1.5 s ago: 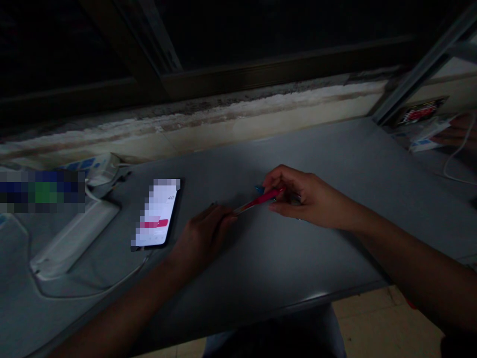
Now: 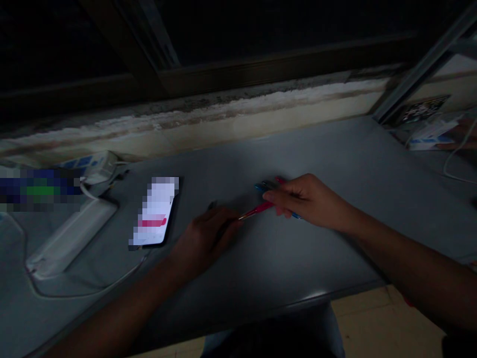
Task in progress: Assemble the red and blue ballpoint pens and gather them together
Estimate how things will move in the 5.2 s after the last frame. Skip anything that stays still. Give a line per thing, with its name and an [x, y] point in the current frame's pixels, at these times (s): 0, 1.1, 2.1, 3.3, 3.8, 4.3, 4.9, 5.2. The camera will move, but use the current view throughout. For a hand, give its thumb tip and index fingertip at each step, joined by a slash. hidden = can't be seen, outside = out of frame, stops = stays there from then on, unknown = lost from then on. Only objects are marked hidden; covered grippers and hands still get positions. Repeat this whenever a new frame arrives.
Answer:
red ballpoint pen: [250, 213] [248, 213] [259, 209] [262, 236] [262, 234] [262, 235] [257, 230] [254, 226]
left hand: [237, 222]/[242, 223] [238, 221]/[238, 219] [242, 232]/[248, 217] [259, 274]/[269, 279] [255, 272]/[266, 275] [258, 273]/[268, 272] [257, 266]/[267, 268] [251, 257]/[262, 262]
right hand: [259, 197]/[277, 215] [261, 199]/[284, 217] [259, 210]/[269, 201] [242, 225]/[258, 237] [244, 221]/[259, 235] [243, 224]/[258, 237] [252, 203]/[273, 212] [282, 195]/[287, 187]

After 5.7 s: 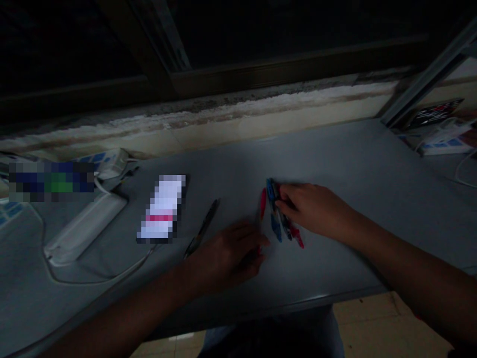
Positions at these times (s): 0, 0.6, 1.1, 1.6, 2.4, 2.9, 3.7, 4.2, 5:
red ballpoint pen: [259, 225] [265, 215] stops
black ballpoint pen: [203, 229] hidden hidden hidden [249, 219] [258, 235] [262, 248] [264, 232] [251, 218]
left hand: [259, 253]/[269, 251] [242, 221]/[247, 212] [226, 215]/[237, 207] [258, 250]/[262, 240] [247, 228]/[250, 220] [255, 243]/[260, 236] [261, 255]/[256, 274] [257, 240]/[253, 240] [246, 225]/[241, 235]
right hand: [280, 202]/[286, 206] [275, 203]/[287, 210] [275, 203]/[287, 211] [259, 229]/[262, 230] [262, 204]/[278, 219] [256, 226]/[287, 241] [257, 247]/[293, 250] [255, 211]/[296, 232] [264, 207]/[274, 209]

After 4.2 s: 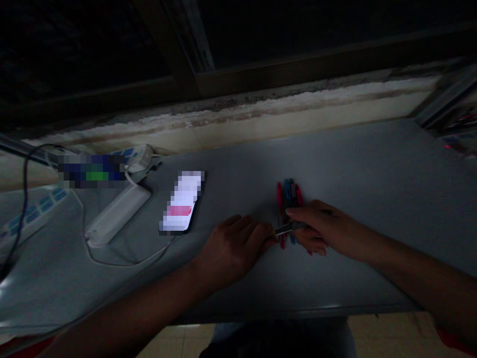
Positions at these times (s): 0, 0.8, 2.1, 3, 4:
black ballpoint pen: [282, 232] [268, 217] [266, 207] [267, 212] [270, 210]
left hand: [275, 240]/[270, 239] [262, 224]/[256, 234] [256, 216]/[260, 219] stops
right hand: [275, 210]/[316, 235] [283, 207]/[292, 209] [300, 174]/[303, 169] [280, 191]/[304, 218] [282, 202]/[299, 213]

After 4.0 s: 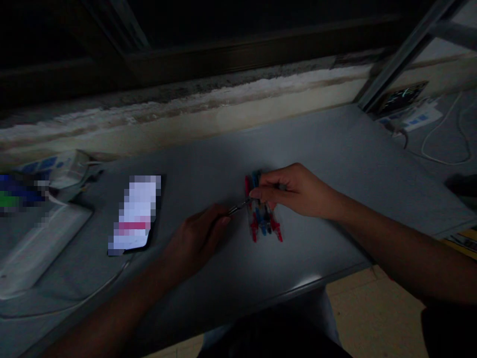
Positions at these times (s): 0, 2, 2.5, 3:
black ballpoint pen: [237, 208] [226, 207] [228, 209] [222, 203]
left hand: [226, 218]/[230, 222] [228, 215]/[229, 209] [228, 218]/[232, 210] [220, 219]/[232, 212]

